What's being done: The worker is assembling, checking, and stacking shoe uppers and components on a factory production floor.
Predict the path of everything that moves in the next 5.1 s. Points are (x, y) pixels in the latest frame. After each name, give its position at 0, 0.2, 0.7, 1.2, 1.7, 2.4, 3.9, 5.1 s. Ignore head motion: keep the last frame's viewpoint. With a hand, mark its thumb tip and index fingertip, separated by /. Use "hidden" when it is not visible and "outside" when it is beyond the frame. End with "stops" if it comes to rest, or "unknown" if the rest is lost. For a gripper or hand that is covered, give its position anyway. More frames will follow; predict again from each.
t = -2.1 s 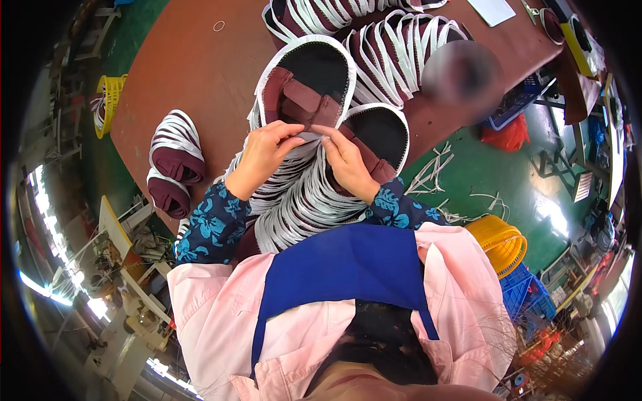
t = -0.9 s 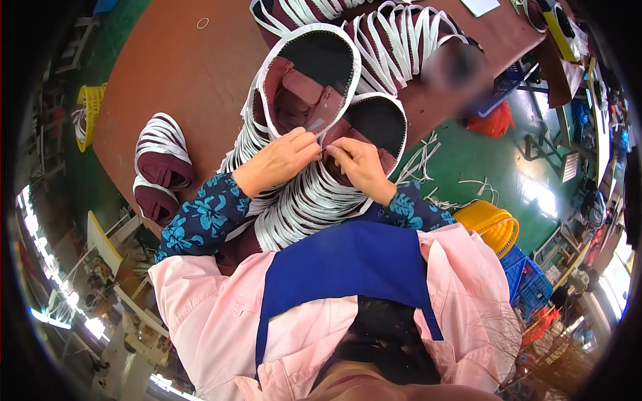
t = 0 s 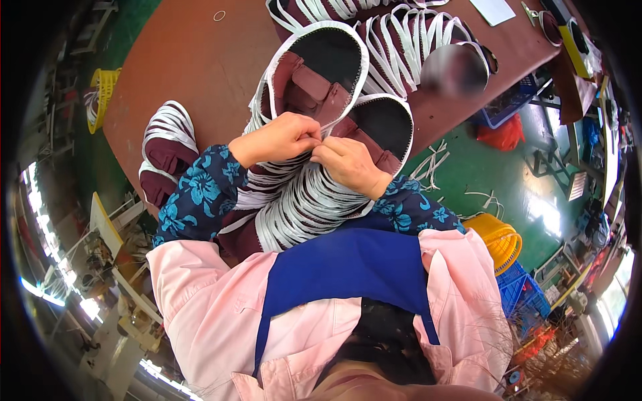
double bundle of maroon shoe uppers: (309, 160) (311, 166) (310, 166) (313, 168) (327, 168) (316, 158) (316, 161) (292, 186)
grey tying strip: (321, 138) (326, 153) (314, 141) (302, 179) (372, 216) (314, 127) (327, 163) hidden
left hand: (315, 146)/(315, 145) (321, 151)/(319, 148) (309, 148)/(296, 149) (286, 86)/(281, 111) (282, 78)/(287, 89) (322, 122)/(310, 146) (316, 120)/(316, 119) (226, 179)/(215, 175)
right hand: (319, 162)/(322, 160) (332, 169)/(335, 168) (329, 132)/(323, 145) (313, 222)/(303, 221) (420, 234)/(420, 236) (320, 151)/(319, 142) (334, 183)/(323, 176) (326, 161)/(339, 127)

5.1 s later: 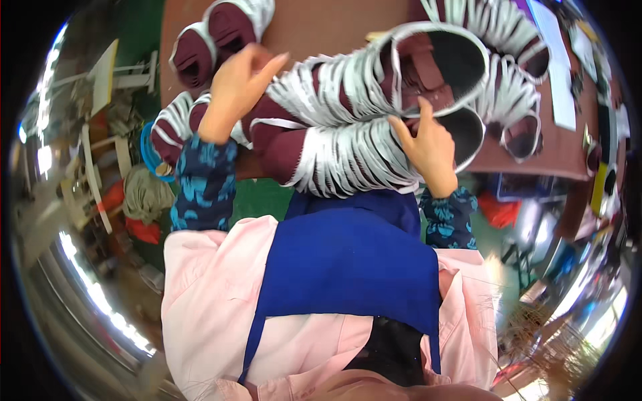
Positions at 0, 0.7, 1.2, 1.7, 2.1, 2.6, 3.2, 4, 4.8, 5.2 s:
double bundle of maroon shoe uppers: (351, 120) (361, 125) (263, 253) (254, 338) (277, 331) (282, 317) hidden hidden hidden hidden
stack of maroon shoe uppers: (256, 96) (256, 96) (256, 96) (256, 96) (256, 96) (256, 96) (256, 96) (258, 112) (340, 125) (312, 112)
stack of maroon shoe uppers: (204, 115) (204, 115) (204, 115) (204, 115) (204, 115) (204, 115) (204, 115) (204, 115) (210, 122) (232, 118)
left hand: (296, 71)/(281, 64) (324, 173)/(303, 157) (265, 293)/(264, 284) (275, 348)/(279, 348) (333, 324)/(337, 329) (308, 230)/(314, 222) (309, 218)/(312, 211) (298, 152)/(281, 133) (245, 147)/(231, 137) (236, 151)/(237, 130)
right hand: (392, 121)/(417, 103) (435, 103)/(425, 95) (298, 184)/(300, 176) (242, 318)/(244, 317) (285, 322)/(272, 318) (292, 301)/(290, 304) (356, 273)/(357, 267) (458, 171)/(455, 169) (310, 117)/(321, 116) (301, 110)/(311, 105)

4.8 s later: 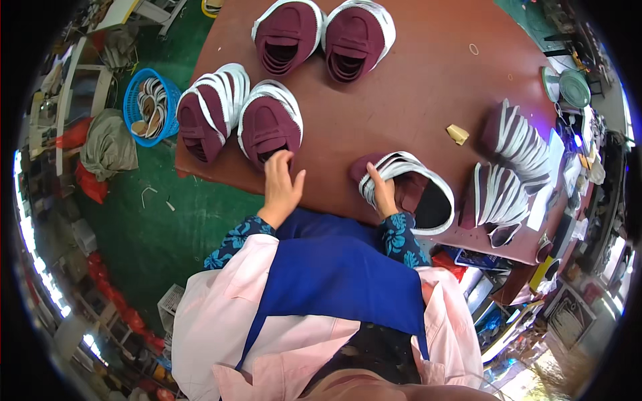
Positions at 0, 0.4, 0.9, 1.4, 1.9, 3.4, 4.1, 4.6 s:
stack of maroon shoe uppers: (401, 190) (402, 179) (405, 166) (382, 158) (375, 163) (373, 176) (345, 169) (345, 169)
stack of maroon shoe uppers: (270, 123) (318, 141) (351, 160) (340, 161) (346, 162) hidden hidden hidden
stack of maroon shoe uppers: (212, 110) (212, 110) (212, 110) (212, 110) (211, 112) (326, 153) hidden hidden
stack of maroon shoe uppers: (357, 38) (357, 38) (357, 38) (357, 38) (357, 38) (357, 38) (366, 45) (399, 95)
left hand: (303, 171)/(293, 154) (312, 181)/(315, 156) (315, 151)/(326, 162) (230, 173)/(206, 172) (222, 165)/(215, 153) (287, 140)/(288, 128) (361, 70)/(363, 51) (313, 89)/(305, 72)
right hand: (371, 167)/(373, 166) (383, 167)/(386, 162) (354, 192)/(352, 172) (370, 191)/(378, 175) (299, 194)/(304, 192) (356, 194)/(361, 182) (391, 50)/(372, 52) (377, 94)/(388, 88)

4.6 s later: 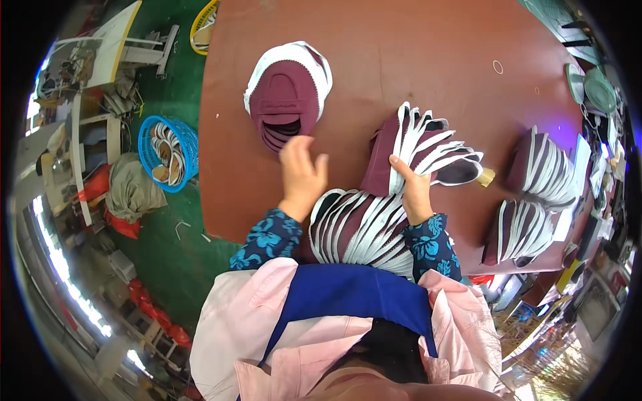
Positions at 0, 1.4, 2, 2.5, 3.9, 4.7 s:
stack of maroon shoe uppers: (419, 155) (416, 153) (390, 144) stops
stack of maroon shoe uppers: (287, 95) (358, 144) (341, 144) (343, 142) hidden hidden
left hand: (325, 156)/(312, 140) (307, 137)/(324, 157) (301, 140)/(294, 139) (324, 129)/(346, 122) (364, 132)/(368, 122) (412, 142)/(412, 123)
right hand: (395, 159)/(406, 143) (374, 167)/(390, 147) (383, 169)/(390, 152) (382, 168)/(389, 152) (374, 169)/(382, 147) (374, 169)/(376, 143)

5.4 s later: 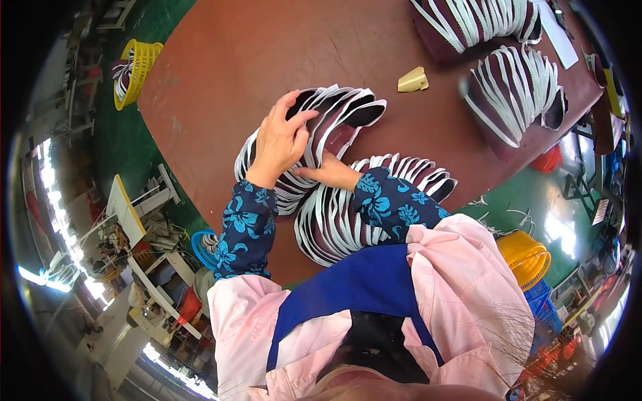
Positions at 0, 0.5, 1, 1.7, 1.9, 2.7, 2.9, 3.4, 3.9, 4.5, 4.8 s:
stack of maroon shoe uppers: (351, 216) (351, 216) (351, 216) (351, 216) (351, 216) (351, 216) (351, 216) (355, 207) (363, 202) (364, 199) (368, 198)
stack of maroon shoe uppers: (311, 135) (308, 132) (297, 131) (287, 138) (291, 135) stops
single maroon shoe upper: hidden hidden (541, 28) (550, 25) (417, 64) (347, 97) (345, 112) stops
left hand: (308, 126)/(316, 114) (329, 119)/(320, 109) (305, 122)/(301, 112) (286, 117)/(280, 117) (295, 107)/(288, 107) (278, 211)/(279, 203) (289, 247)/(289, 240) (305, 233)/(295, 223) (318, 225)/(306, 223) (314, 220)/(326, 201) (330, 210)/(323, 202)
right hand: (297, 173)/(301, 140) (299, 169)/(299, 144) (466, 54)/(462, 49) (530, 27)/(528, 28) (393, 110)/(386, 104) (340, 136)/(333, 127) (367, 143)/(364, 127) (426, 194)/(427, 183) (434, 194)/(435, 185) (429, 195)/(427, 190) (432, 198)/(430, 193)

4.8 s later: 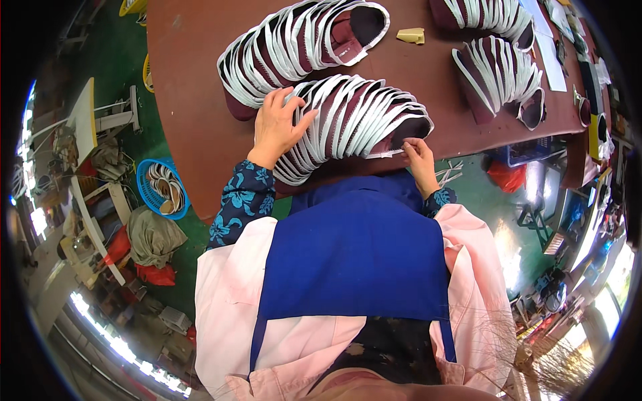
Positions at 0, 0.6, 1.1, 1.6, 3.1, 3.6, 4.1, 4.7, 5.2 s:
stack of maroon shoe uppers: (346, 120) (346, 121) (347, 122) (351, 121) (345, 123) (354, 115) (364, 115) stops
small bunch of maroon shoe uppers: hidden hidden hidden (393, 131) (403, 129) (530, 156) (532, 109) (541, 99) (537, 105)
long stack of maroon shoe uppers: (499, 75) (499, 75) (499, 75) (499, 75) (499, 75) (499, 75) (499, 75) (503, 85) (495, 93)
left hand: (307, 113)/(303, 103) (311, 108)/(339, 98) (338, 109)/(340, 95) (349, 105)/(366, 99) (371, 107)/(385, 103) (363, 102)/(367, 101) (445, 110)/(433, 112) (449, 93)/(449, 94) (460, 83)/(435, 74)
right hand: (406, 144)/(405, 141) (407, 147)/(403, 144) (408, 146)/(404, 145) (409, 142)/(406, 142) (371, 123)/(360, 123) (534, 143)/(529, 143) (522, 80)/(515, 79) (517, 102)/(506, 92) (510, 111)/(501, 100)

